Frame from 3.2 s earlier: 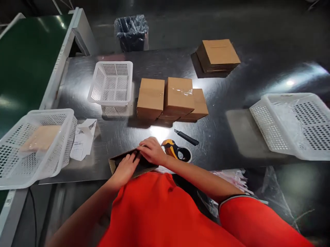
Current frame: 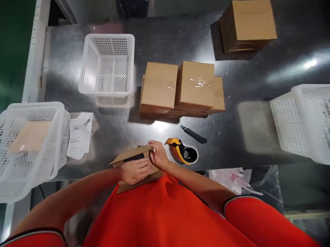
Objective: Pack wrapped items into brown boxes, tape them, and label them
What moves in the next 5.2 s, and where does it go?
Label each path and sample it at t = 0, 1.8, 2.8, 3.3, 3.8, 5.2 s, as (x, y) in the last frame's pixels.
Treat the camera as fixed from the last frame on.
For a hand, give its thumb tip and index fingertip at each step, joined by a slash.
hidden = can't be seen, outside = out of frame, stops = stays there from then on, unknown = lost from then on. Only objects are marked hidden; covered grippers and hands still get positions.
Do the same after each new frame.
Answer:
left hand: (143, 180)/(152, 171) (152, 182)/(157, 178) (143, 177)/(132, 158) (136, 175)/(132, 156) (137, 174)/(132, 154) (143, 175)/(134, 154)
right hand: (151, 151)/(147, 146) (122, 169)/(129, 159) (132, 162)/(133, 158) (133, 155)/(134, 155) (138, 158)/(138, 154) (187, 163)/(188, 163)

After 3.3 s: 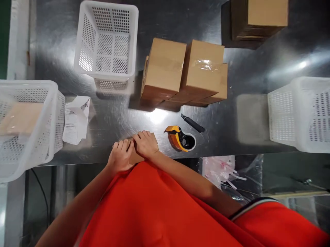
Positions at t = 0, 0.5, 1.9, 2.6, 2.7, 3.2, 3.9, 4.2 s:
yellow tape dispenser: (180, 139) (180, 139) (184, 141) (130, 123) (129, 123) (129, 127) (128, 134) (137, 151)
left hand: (136, 159)/(132, 140) (137, 157)/(132, 139) (142, 158)/(134, 138) (143, 158)/(142, 146) (142, 155)/(142, 147) (140, 151)/(141, 147) (140, 153)/(139, 147) (141, 153)/(136, 149)
right hand: (133, 139)/(134, 139) (138, 142)/(138, 139) (187, 148)/(187, 148) (125, 114)/(129, 117) (124, 116)/(128, 118) (126, 120)/(129, 122) (125, 127)/(128, 130) (139, 146)/(140, 137)

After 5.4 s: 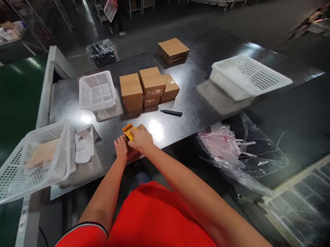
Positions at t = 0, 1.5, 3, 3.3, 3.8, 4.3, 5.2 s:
small brown cardboard box: (135, 143) (132, 129) hidden (131, 123) (129, 121) (136, 123) (140, 133)
yellow tape dispenser: (131, 133) (133, 129) (130, 126) (131, 127) (130, 121) (133, 121) (147, 150)
left hand: (131, 143)/(126, 138) (127, 135)/(122, 121) unknown
right hand: (129, 140)/(132, 134) (133, 138)/(135, 128) (129, 135)/(131, 124) (131, 139)/(133, 127) (130, 131)/(132, 121) (133, 131)/(136, 122) (146, 157)/(148, 152)

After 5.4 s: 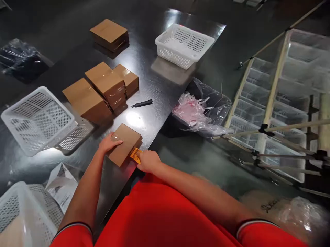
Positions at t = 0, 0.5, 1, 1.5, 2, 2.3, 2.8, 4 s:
small brown cardboard box: (123, 145) (130, 148) (126, 144) (121, 140) (118, 155) (118, 158) (116, 158) (121, 155)
yellow tape dispenser: (137, 156) (140, 157) (162, 162) (142, 118) (148, 124) (147, 126) (145, 125) (122, 152)
left hand: (123, 140)/(114, 132) (131, 145)/(126, 137) unknown
right hand: (138, 163)/(140, 158) (142, 164)/(145, 160) (163, 167)/(164, 162) (140, 128)/(145, 118) (153, 131)/(150, 121) (154, 132)/(150, 123) (150, 131)/(151, 129) (121, 149)/(134, 144)

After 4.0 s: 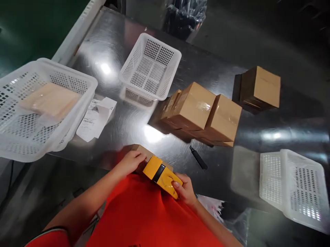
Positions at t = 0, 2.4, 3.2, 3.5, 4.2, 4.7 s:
yellow tape dispenser: (162, 176) hidden (167, 189) (167, 190) (165, 188) (164, 189)
left hand: (145, 153)/(147, 159) (152, 172)/(157, 175) (153, 173)/(152, 177) (158, 169)/(156, 177) (154, 165)/(145, 172) (144, 158)/(134, 166)

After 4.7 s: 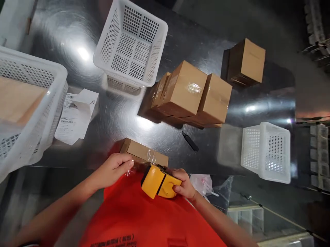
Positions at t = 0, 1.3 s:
yellow tape dispenser: (160, 183) (272, 196)
scrap of clear tape: (129, 172) outside
left hand: (135, 157)/(125, 168) outside
right hand: (175, 186)/(176, 184) (273, 212)/(269, 216)

